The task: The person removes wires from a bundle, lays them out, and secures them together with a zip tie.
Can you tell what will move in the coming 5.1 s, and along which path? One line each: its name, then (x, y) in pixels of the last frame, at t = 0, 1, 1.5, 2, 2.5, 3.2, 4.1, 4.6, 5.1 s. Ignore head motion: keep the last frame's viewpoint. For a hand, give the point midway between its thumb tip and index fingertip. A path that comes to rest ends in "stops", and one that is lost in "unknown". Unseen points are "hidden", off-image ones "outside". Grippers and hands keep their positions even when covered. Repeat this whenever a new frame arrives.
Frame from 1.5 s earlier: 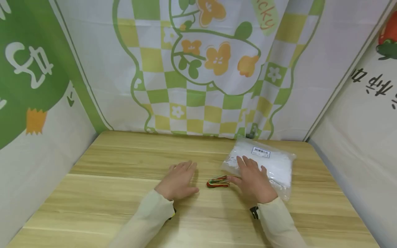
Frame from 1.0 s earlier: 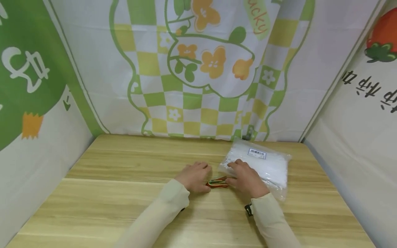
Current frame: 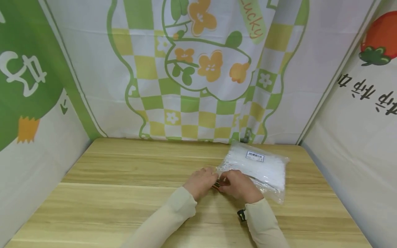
bundle of colored wires: (217, 184) (210, 183) (203, 187) (200, 184) (198, 183) (199, 186) (191, 184) (191, 182) (186, 178)
green wire: hidden hidden hidden hidden hidden hidden (204, 182) (203, 180) (210, 174)
left hand: (207, 181) (199, 189) (193, 189) (192, 187) (190, 187) (192, 190) (187, 187) (185, 185) (181, 182)
right hand: (214, 185) (203, 183) (202, 186) (200, 186) (201, 185) (202, 184) (208, 180) (208, 179) (224, 171)

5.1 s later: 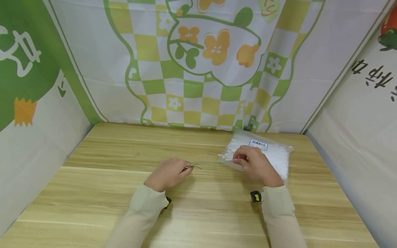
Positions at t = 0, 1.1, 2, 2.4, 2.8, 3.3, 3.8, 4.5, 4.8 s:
bundle of colored wires: (189, 167) (176, 166) (185, 165) (180, 169) (173, 171) (163, 171) (157, 174) (152, 174) (152, 174)
green wire: (212, 163) (216, 160) (220, 160) (217, 162) (213, 166) (206, 168) (201, 171) (197, 170) (195, 170)
left hand: (183, 171) (171, 170) (176, 169) (172, 169) (167, 171) (161, 169) (151, 174) (149, 172) (147, 174)
right hand: (227, 161) (247, 157) (252, 158) (250, 161) (248, 164) (244, 166) (240, 170) (235, 169) (231, 170)

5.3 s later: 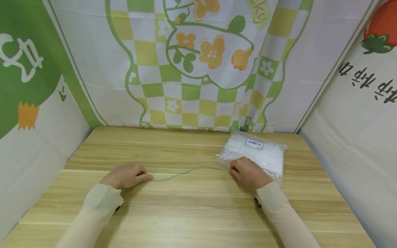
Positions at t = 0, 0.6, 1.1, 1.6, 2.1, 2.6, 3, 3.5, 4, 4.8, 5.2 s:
bundle of colored wires: (141, 173) (137, 167) (146, 164) (171, 166) (189, 170) (195, 174) (196, 178) (199, 178) hidden hidden hidden
left hand: (146, 176) (142, 170) (144, 168) (167, 170) (183, 173) (188, 176) (190, 180) (196, 182) (190, 176) (179, 169) (175, 167)
right hand: (225, 172) (226, 171) (224, 171) (213, 171) (203, 174) (198, 175) (198, 174) (203, 173) (209, 169) (220, 166) (228, 163)

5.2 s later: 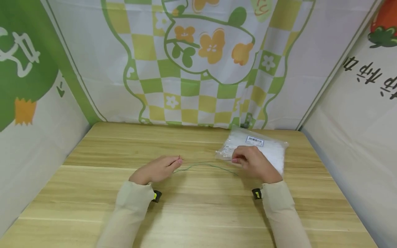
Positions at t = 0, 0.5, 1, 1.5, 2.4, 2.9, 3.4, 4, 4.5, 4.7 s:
black wire: (207, 162) (206, 161) (208, 163) (204, 163) (202, 162) (196, 162) (191, 164) stops
left hand: (174, 164) (164, 163) (164, 168) (160, 169) (152, 167) (144, 167) (139, 168) (139, 169) (143, 171) (142, 169)
right hand: (227, 160) (235, 159) (239, 161) (236, 162) (240, 161) (235, 162) (232, 162) (233, 163) (227, 166) (226, 167)

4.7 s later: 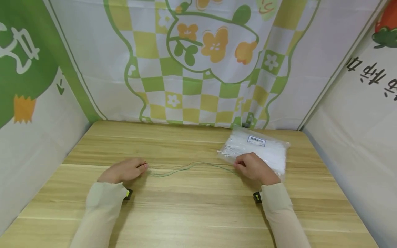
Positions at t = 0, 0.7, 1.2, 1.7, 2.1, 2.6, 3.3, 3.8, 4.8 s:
bundle of colored wires: hidden (144, 161) (153, 164) (171, 171) (186, 173) (198, 177) (201, 176) hidden hidden
red wire: hidden hidden hidden hidden hidden (204, 175) (204, 176) (207, 168) (206, 162)
left hand: (143, 168) (143, 166) (152, 168) (167, 174) (181, 175) (192, 181) (196, 178) (187, 173) (170, 165)
right hand: (228, 167) (232, 167) (225, 166) (214, 169) (206, 173) (198, 175) (201, 177) (213, 170) (228, 162)

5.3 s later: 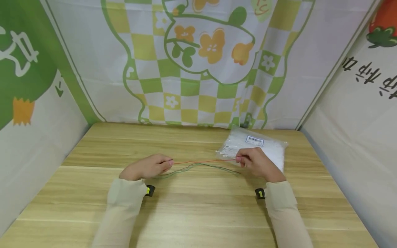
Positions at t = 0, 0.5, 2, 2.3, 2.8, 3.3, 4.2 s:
red wire: (205, 161) (205, 160) (193, 166) (192, 167) (190, 167) (188, 167) (191, 169)
left hand: (164, 166) (163, 164) (146, 173) (147, 174) (149, 177) (138, 174) (158, 171)
right hand: (230, 160) (232, 159) (227, 163) (224, 165) (220, 168) (222, 168) (219, 167)

